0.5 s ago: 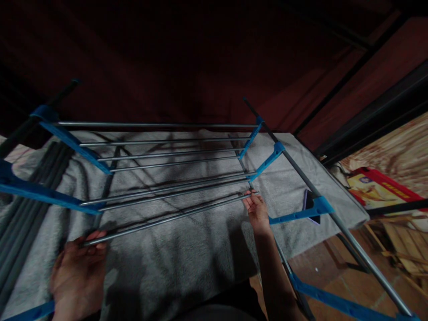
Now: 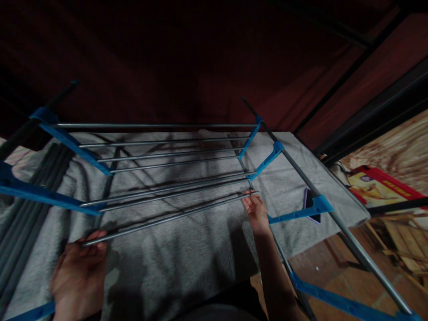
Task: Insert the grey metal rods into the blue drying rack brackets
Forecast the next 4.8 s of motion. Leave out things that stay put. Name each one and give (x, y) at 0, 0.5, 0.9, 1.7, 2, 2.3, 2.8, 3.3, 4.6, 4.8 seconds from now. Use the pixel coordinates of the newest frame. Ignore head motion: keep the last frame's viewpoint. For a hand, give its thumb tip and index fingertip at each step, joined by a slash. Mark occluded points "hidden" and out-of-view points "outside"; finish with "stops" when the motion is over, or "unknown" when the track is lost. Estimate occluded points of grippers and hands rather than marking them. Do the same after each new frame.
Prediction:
grey metal rod: (189, 212) (188, 213) (190, 213) (197, 210) (200, 209) (200, 209) (199, 210) (192, 211) (245, 149) (235, 153)
right hand: (250, 195)/(254, 195) (252, 194)/(255, 196) (249, 196)/(252, 196) (236, 199)/(238, 197) (228, 201)/(230, 198) (224, 203)/(225, 200) (216, 207)/(218, 204) (204, 210)/(206, 205) (233, 158)/(229, 150) (224, 161)/(222, 149)

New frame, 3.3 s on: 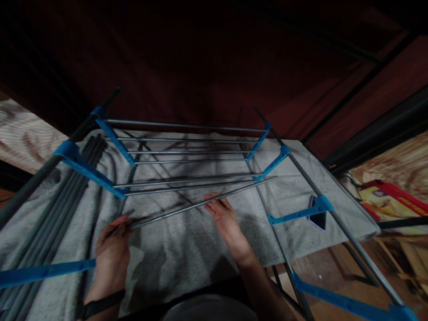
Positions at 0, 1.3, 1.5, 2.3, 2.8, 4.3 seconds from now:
grey metal rod: (203, 202) (255, 146) (248, 148) (186, 189) (201, 203) (198, 205)
left hand: (129, 223)/(124, 221) (175, 215)/(174, 214) (171, 215)/(171, 214) (156, 211)/(154, 208) (142, 218)/(135, 212) (120, 219)/(119, 216)
right hand: (214, 201)/(216, 198) (245, 152)/(242, 147) (238, 153)/(237, 145) (204, 194)/(197, 189) (209, 206)/(201, 202) (259, 199)/(266, 193)

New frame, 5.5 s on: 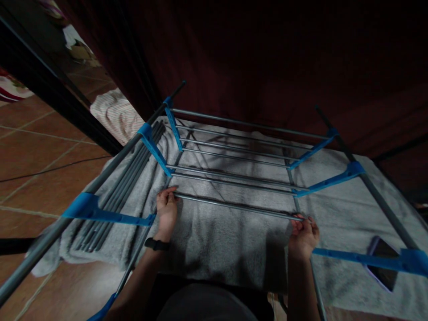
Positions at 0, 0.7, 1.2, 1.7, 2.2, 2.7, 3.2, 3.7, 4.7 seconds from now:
grey metal rod: (231, 205) (234, 205) (238, 207) (236, 206) (237, 207) (237, 207) (237, 207) (234, 205) (244, 202)
left hand: (171, 192)/(173, 190) (180, 199)/(185, 191) (181, 199)/(187, 192) (182, 199)/(188, 192) (183, 199)/(189, 193) (183, 200)/(190, 193) (183, 200)/(190, 192) (181, 198)/(183, 192) (182, 194)/(182, 189)

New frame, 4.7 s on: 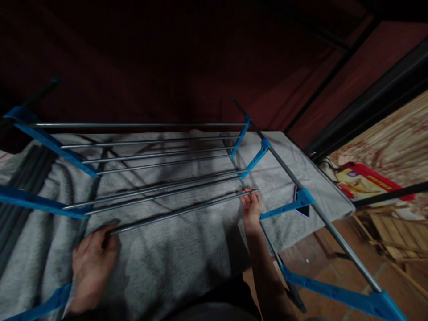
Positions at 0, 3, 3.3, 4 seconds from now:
grey metal rod: (197, 207) (200, 205) (203, 204) (211, 203)
right hand: (251, 191)/(252, 191) (240, 191)/(241, 190) (238, 191)/(240, 191) (228, 197)/(230, 194)

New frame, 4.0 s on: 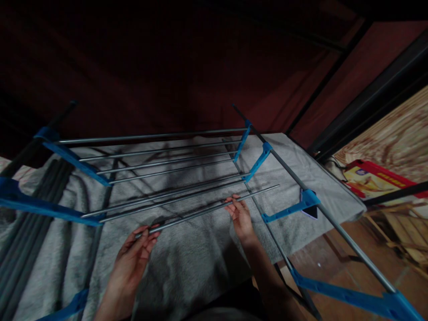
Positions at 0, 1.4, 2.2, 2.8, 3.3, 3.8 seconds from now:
grey metal rod: (217, 207) (188, 216) (124, 212) (147, 181) (212, 170) (219, 191)
left hand: (151, 233)/(146, 229) (181, 219)/(180, 216) (116, 208)/(118, 202) (148, 198)/(151, 186) (197, 237)/(197, 221) (167, 245)/(173, 238)
right hand: (233, 200)/(235, 198) (216, 212)/(218, 209) (208, 223)/(207, 216) (190, 231)/(188, 225) (195, 213)/(195, 204) (202, 203)/(202, 195)

